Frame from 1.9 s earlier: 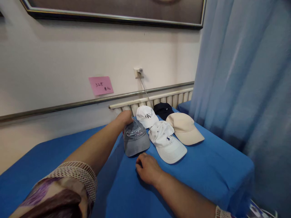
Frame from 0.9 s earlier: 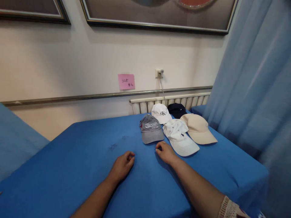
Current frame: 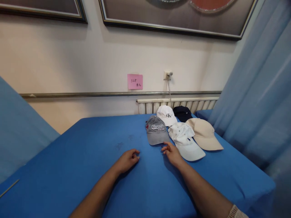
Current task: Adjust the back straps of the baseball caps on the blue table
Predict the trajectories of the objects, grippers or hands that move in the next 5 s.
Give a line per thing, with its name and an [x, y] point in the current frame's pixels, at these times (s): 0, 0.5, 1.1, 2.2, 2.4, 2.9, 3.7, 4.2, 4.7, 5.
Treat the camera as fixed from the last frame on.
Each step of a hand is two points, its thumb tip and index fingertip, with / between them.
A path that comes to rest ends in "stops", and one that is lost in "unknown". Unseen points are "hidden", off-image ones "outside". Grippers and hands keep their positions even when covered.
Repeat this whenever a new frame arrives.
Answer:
left hand: [140, 157]/[141, 155] [131, 137]/[109, 122] [133, 127]/[117, 113] [133, 131]/[121, 117] [134, 131]/[122, 118] [135, 136]/[128, 124] [138, 151]/[139, 147] stops
right hand: [167, 151]/[163, 142] [170, 133]/[185, 116] [165, 123]/[172, 109] [163, 126]/[169, 112] [163, 126]/[168, 113] [162, 128]/[165, 116] [162, 146]/[161, 136] [162, 144]/[162, 134] stops

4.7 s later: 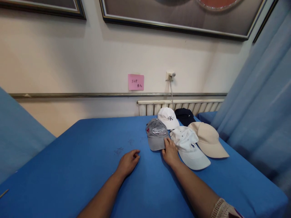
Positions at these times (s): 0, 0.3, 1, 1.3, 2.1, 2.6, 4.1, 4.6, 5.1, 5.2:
gray baseball cap with Always lettering: [158, 134] [158, 134] [158, 134] [158, 134] [152, 139] [150, 157] [155, 144] stops
left hand: [139, 156]/[140, 152] [139, 156]/[141, 152] [139, 157]/[141, 152] [139, 157]/[141, 152] [138, 152]/[137, 145] [140, 153]/[144, 150] [148, 157]/[148, 154] [146, 154]/[147, 150] [148, 156]/[149, 150] [148, 156]/[149, 151]

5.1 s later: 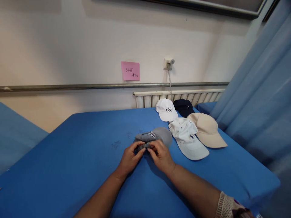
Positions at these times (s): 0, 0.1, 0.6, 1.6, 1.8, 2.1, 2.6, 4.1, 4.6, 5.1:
gray baseball cap with Always lettering: [154, 137] [154, 138] [154, 138] [154, 137] [154, 137] [154, 138] [153, 138] [153, 137] [133, 140] [131, 151]
left hand: [145, 150]/[146, 144] [145, 150]/[146, 144] [146, 151]/[148, 145] [149, 155]/[150, 150] [146, 152]/[146, 146] [146, 152]/[145, 150] [144, 150]/[147, 149] [138, 152]/[142, 151] [124, 139]/[131, 140] [125, 139]/[135, 135]
right hand: [151, 149]/[148, 146] [150, 149]/[149, 145] [148, 148]/[150, 150] [150, 147]/[151, 148] [148, 153]/[147, 146] [147, 154]/[147, 151] [148, 155]/[147, 153] [152, 146]/[151, 146] [151, 142]/[152, 136] [146, 150]/[145, 148]

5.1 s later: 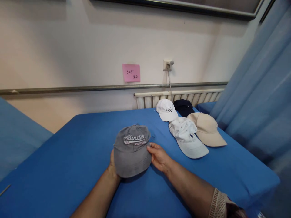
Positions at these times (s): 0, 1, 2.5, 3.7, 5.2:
gray baseball cap with Always lettering: [132, 150] hidden [96, 144] stops
pale blue baseball cap with polo logo: [188, 137] [189, 134] [162, 133] [157, 135] [157, 136]
right hand: [146, 148]/[145, 147] [178, 135]/[176, 129] [154, 150]/[153, 149] [156, 146]/[153, 143] [156, 146]/[152, 142]

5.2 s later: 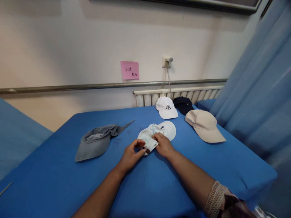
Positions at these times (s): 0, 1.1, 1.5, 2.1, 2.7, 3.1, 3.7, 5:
pale blue baseball cap with polo logo: [156, 133] [156, 133] [156, 133] [156, 133] [155, 133] [153, 139] [143, 128] [95, 138]
left hand: [146, 150]/[145, 144] [146, 144]/[143, 146] [147, 148]/[145, 146] [144, 147]/[144, 148] [127, 145]/[132, 146] [130, 145]/[134, 145] [145, 142]/[143, 136] [95, 143]/[94, 140]
right hand: [156, 144]/[152, 139] [150, 147]/[143, 143] [153, 144]/[147, 138] [147, 151]/[148, 147] [146, 151]/[147, 144] [171, 128]/[173, 126] [152, 143]/[151, 136] [166, 123]/[166, 123]

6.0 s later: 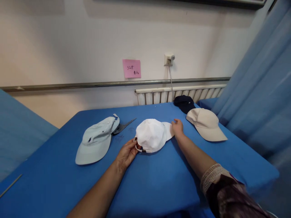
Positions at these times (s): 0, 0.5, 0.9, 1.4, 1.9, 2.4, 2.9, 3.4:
left hand: [138, 140]/[138, 138] [133, 140]/[133, 138] [144, 151]/[146, 147] [146, 150]/[147, 150] [143, 150]/[146, 141] [144, 153]/[145, 151] [121, 143]/[124, 142] [144, 149]/[145, 145]
right hand: [171, 122]/[171, 119] [149, 151]/[147, 147] [148, 149]/[149, 148] [144, 146]/[146, 150] [143, 153]/[142, 147] [142, 156]/[144, 153] [160, 133]/[159, 130] [161, 133]/[161, 134]

